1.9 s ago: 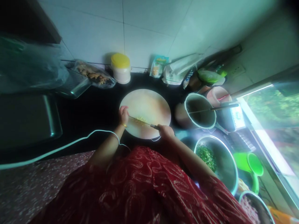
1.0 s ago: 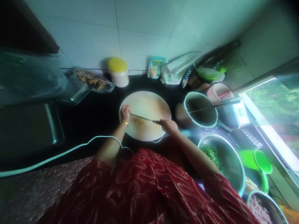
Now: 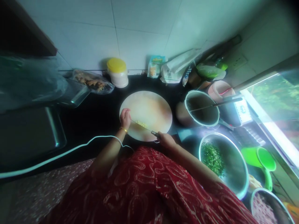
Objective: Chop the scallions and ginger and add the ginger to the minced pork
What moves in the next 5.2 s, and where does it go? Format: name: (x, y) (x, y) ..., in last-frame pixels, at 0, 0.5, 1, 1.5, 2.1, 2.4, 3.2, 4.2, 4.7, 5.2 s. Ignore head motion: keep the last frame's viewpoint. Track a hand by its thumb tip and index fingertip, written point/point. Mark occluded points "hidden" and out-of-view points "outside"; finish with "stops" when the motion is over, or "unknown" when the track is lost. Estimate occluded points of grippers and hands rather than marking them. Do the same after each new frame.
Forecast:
steel cleaver: (143, 129) (143, 123) (144, 128) (148, 132) (145, 128) (144, 125) (141, 128) (141, 128) (143, 126) (141, 128)
minced ginger pile: (141, 124) (141, 124) (143, 123) (148, 128) (141, 125) stops
left hand: (127, 110)/(129, 110) (126, 110)/(129, 111) (133, 122)/(138, 120) (143, 131)/(147, 124) (129, 110)/(134, 110) (132, 108)/(134, 108) (128, 110)/(132, 111) (126, 111)/(129, 113) stops
right hand: (158, 138)/(157, 137) (160, 132)/(160, 131) (169, 133)/(166, 132) (168, 132)/(166, 132) (164, 138)/(164, 137) (157, 140)/(159, 138) (155, 141)/(157, 139) (157, 140)/(157, 138) (159, 134)/(160, 133) (159, 137)/(158, 135)

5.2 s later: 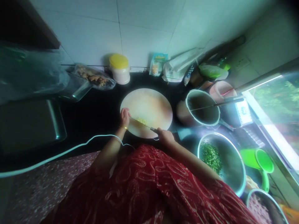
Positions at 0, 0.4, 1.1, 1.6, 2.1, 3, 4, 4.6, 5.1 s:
right hand: (159, 134)/(158, 133) (158, 134)/(158, 134) (159, 131)/(159, 130) (160, 131)/(159, 131) (159, 129)/(159, 128) (159, 131)/(158, 131) (159, 128)/(159, 127) (160, 133)/(159, 132) (160, 130)/(159, 130)

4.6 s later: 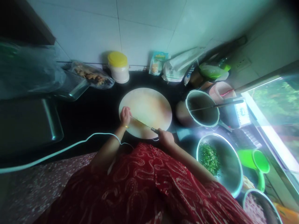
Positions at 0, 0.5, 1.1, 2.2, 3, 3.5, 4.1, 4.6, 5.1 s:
steel cleaver: (142, 124) (141, 121) (143, 119) (149, 118) (149, 120) (149, 127) (150, 131) (160, 126) (148, 120)
minced ginger pile: (140, 122) (140, 122) (140, 122) hidden hidden (151, 123) (141, 122) (143, 124) (140, 123)
left hand: (127, 106)/(130, 110) (123, 107)/(127, 110) (126, 104)/(129, 101) (151, 131)/(149, 121) (149, 129)/(147, 118) (131, 120)/(128, 111) (154, 130)/(153, 123) (139, 122)/(142, 119) (135, 123)/(137, 121)
right hand: (160, 133)/(159, 133) (159, 131)/(158, 131) (158, 130)/(158, 129) (154, 143)/(157, 142) (160, 147)/(162, 145) (174, 137)/(171, 135) (170, 134)/(168, 133) (183, 140)/(181, 138) (165, 129)/(165, 128)

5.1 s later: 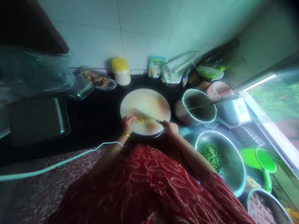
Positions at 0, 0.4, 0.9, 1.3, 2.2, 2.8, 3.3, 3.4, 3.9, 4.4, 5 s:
steel cleaver: (147, 117) (143, 118) (134, 122) (141, 122) (141, 124) (141, 120) (143, 120) (143, 118) (143, 119) (140, 119) (139, 122)
left hand: (134, 119)/(136, 118) (121, 114)/(124, 111) (126, 105)/(130, 106) (138, 103)/(142, 105) (127, 108)/(128, 106) (125, 106)/(127, 105) (125, 105)/(127, 104) (124, 105)/(126, 103) (126, 105)/(128, 104) (124, 105)/(127, 105) (123, 106)/(126, 106)
right hand: (163, 126)/(163, 125) (164, 128)/(164, 128) (143, 143)/(143, 142) (148, 145)/(149, 144) (157, 134)/(157, 133) (158, 129)/(157, 129) (159, 126)/(157, 125) (159, 125)/(157, 123) (160, 124)/(158, 123) (158, 128)/(156, 127) (156, 131)/(155, 131)

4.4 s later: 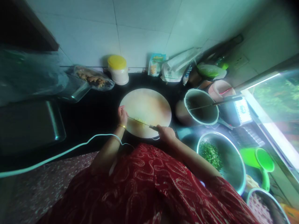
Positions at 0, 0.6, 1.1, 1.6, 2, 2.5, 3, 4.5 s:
steel cleaver: (141, 123) (140, 126) (142, 126) (142, 120) (143, 119) (140, 123) (137, 128) (144, 117)
right hand: (159, 132)/(158, 131) (157, 135)/(156, 135) (161, 132)/(159, 132) (161, 129)/(159, 128) (161, 126)/(160, 126) (159, 131)/(157, 131) (154, 140)/(154, 137) (162, 124)/(160, 123)

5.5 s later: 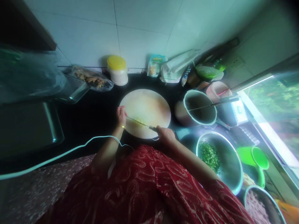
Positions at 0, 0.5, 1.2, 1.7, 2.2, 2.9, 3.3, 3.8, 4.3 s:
steel cleaver: (140, 123) (140, 127) (143, 124) (144, 118) (143, 124) (142, 122) (143, 119) (144, 124) (150, 130)
left hand: (122, 107)/(125, 108) (123, 109)/(125, 110) (125, 107)/(128, 108) (127, 104)/(129, 105) (125, 107)/(128, 107) (124, 107)/(127, 107) (126, 105)/(128, 106) (130, 109)/(131, 108) (149, 133)/(152, 126)
right hand: (158, 134)/(157, 133) (157, 136)/(156, 135) (160, 129)/(159, 129) (163, 127)/(160, 125) (159, 132)/(158, 132) (160, 130)/(158, 129) (161, 128)/(159, 127) (159, 131)/(159, 129) (163, 130)/(162, 131)

